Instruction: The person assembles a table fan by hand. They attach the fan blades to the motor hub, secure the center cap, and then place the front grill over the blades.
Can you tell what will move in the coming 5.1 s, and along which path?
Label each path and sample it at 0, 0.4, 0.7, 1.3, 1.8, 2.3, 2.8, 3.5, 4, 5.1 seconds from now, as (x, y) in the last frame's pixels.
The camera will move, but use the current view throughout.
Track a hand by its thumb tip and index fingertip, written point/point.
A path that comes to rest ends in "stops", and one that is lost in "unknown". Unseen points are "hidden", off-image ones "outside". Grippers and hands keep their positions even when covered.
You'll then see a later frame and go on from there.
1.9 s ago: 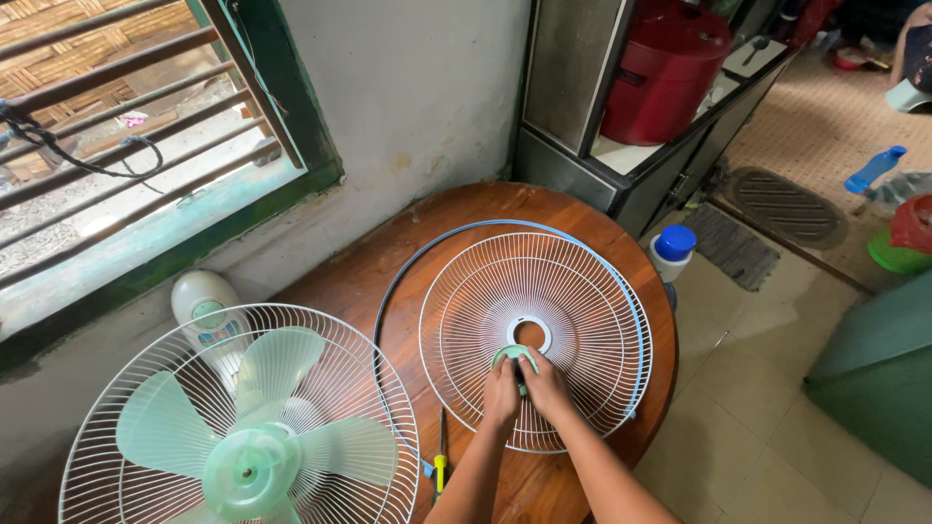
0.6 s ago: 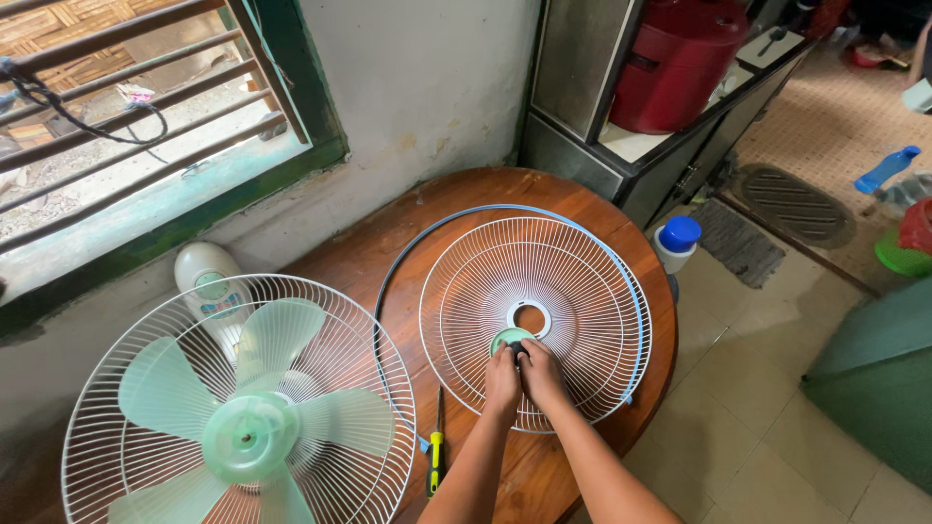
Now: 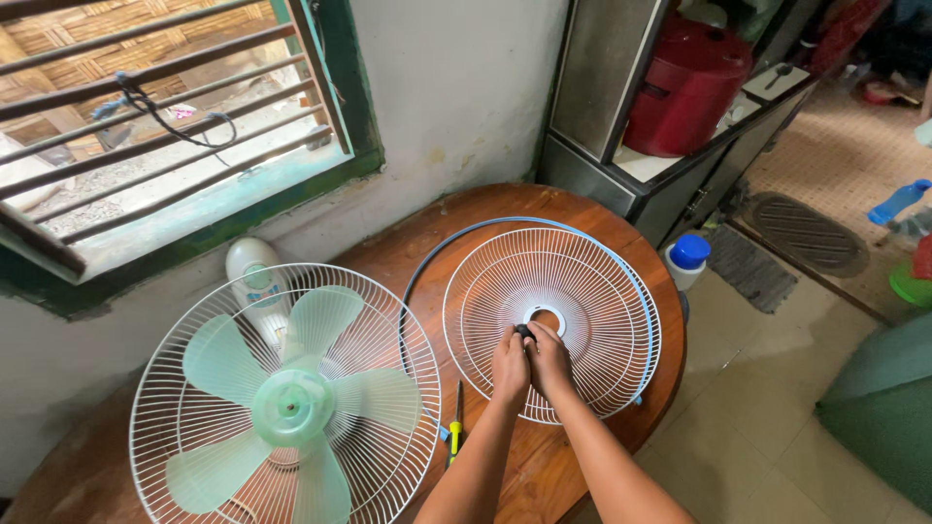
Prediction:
black blade-locking knob: (524, 332) (510, 315) (479, 312) (375, 328) (305, 374) (302, 387) (303, 390) (297, 403) stops
left hand: (515, 334)/(511, 325) (502, 320)/(505, 304) (473, 320)/(485, 309) (368, 343)/(368, 321) (298, 387)/(299, 366) (288, 402)/(292, 382) (295, 407)/(293, 384) (306, 417)/(277, 392) (324, 419)/(280, 385) (321, 423)/(282, 385)
right hand: (528, 338)/(530, 323) (516, 322)/(519, 306) (489, 319)/(489, 300) (385, 336)/(383, 314) (315, 381)/(313, 358) (315, 390)/(309, 369) (316, 400)/(305, 373) (309, 414)/(293, 387) (309, 419)/(285, 391) (296, 423)/(300, 380)

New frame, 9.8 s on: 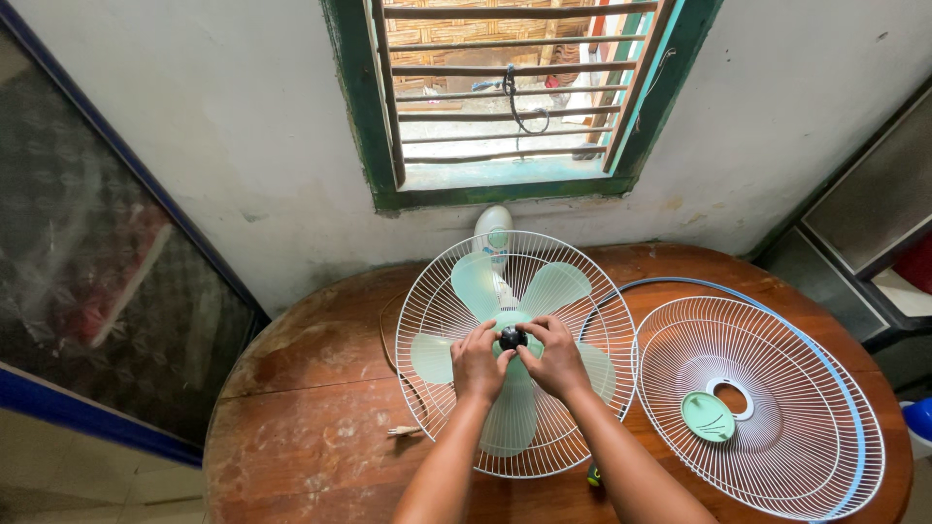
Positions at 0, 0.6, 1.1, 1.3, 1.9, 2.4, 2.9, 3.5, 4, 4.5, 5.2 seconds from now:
left hand: (511, 354)/(500, 337) (512, 355)/(499, 337) (516, 356)/(512, 328) (515, 359)/(509, 330) (513, 355)/(507, 334) (512, 360)/(505, 319) (505, 361)/(498, 326) (507, 361)/(500, 326) (505, 361)/(504, 318) (509, 363)/(502, 328) (509, 363)/(504, 326)

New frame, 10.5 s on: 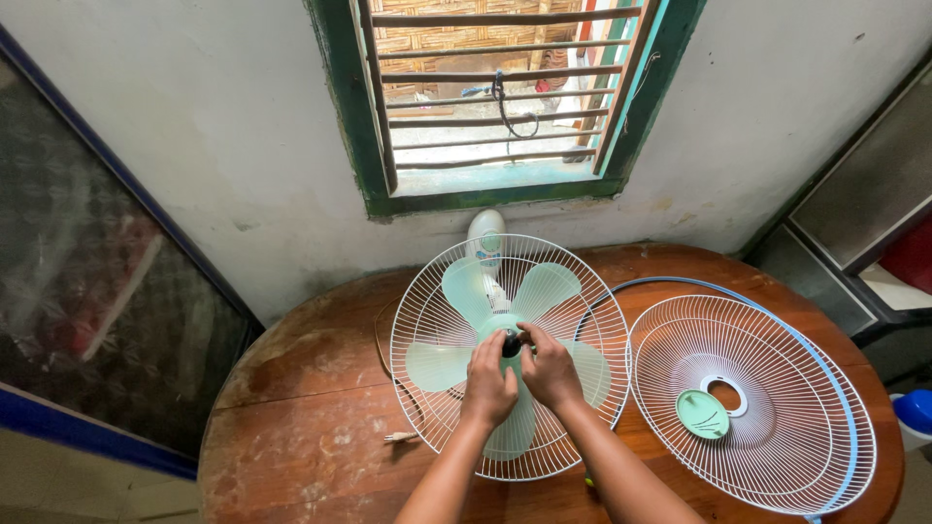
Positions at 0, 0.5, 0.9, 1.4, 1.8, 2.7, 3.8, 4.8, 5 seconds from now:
right hand: (526, 346)/(520, 325) (505, 355)/(511, 330) (511, 361)/(506, 330) (502, 356)/(506, 329) (504, 345)/(516, 327) (505, 346)/(518, 327) (501, 357)/(505, 331) (502, 357)/(511, 339) (500, 348)/(520, 335)

